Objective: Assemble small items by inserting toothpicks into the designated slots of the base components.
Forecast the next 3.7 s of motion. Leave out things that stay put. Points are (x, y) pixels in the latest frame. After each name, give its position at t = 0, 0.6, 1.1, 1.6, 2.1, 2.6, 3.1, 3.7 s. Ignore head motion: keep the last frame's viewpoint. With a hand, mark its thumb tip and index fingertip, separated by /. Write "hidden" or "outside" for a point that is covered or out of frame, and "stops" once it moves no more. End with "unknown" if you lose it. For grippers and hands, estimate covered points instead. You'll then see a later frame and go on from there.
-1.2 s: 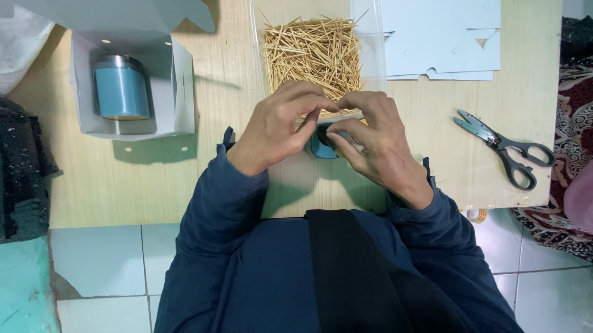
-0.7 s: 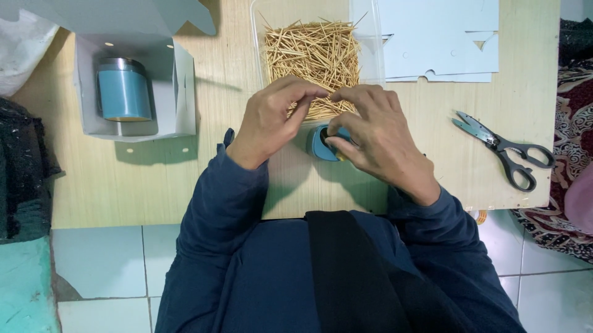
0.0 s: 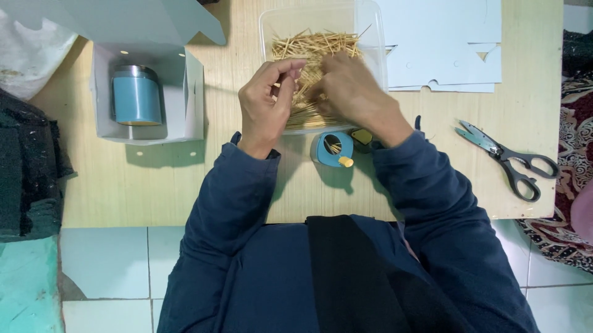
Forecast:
small bunch of wooden toothpicks: hidden hidden hidden (340, 70) (345, 64) (333, 65) (326, 54) (341, 59)
left hand: (289, 75)/(302, 63) (294, 75)/(303, 64) (294, 76)/(305, 66) (295, 73)/(304, 64) (294, 75)/(305, 66) (312, 60)/(321, 48) (309, 48)/(313, 32) (346, 79)/(328, 64)
right hand: (315, 109)/(309, 100) (333, 77)/(341, 85) (318, 103)/(331, 97) (339, 78)/(373, 77) (330, 75)/(341, 73) (322, 77)/(329, 74) (324, 64)/(323, 40) (333, 45)/(341, 12)

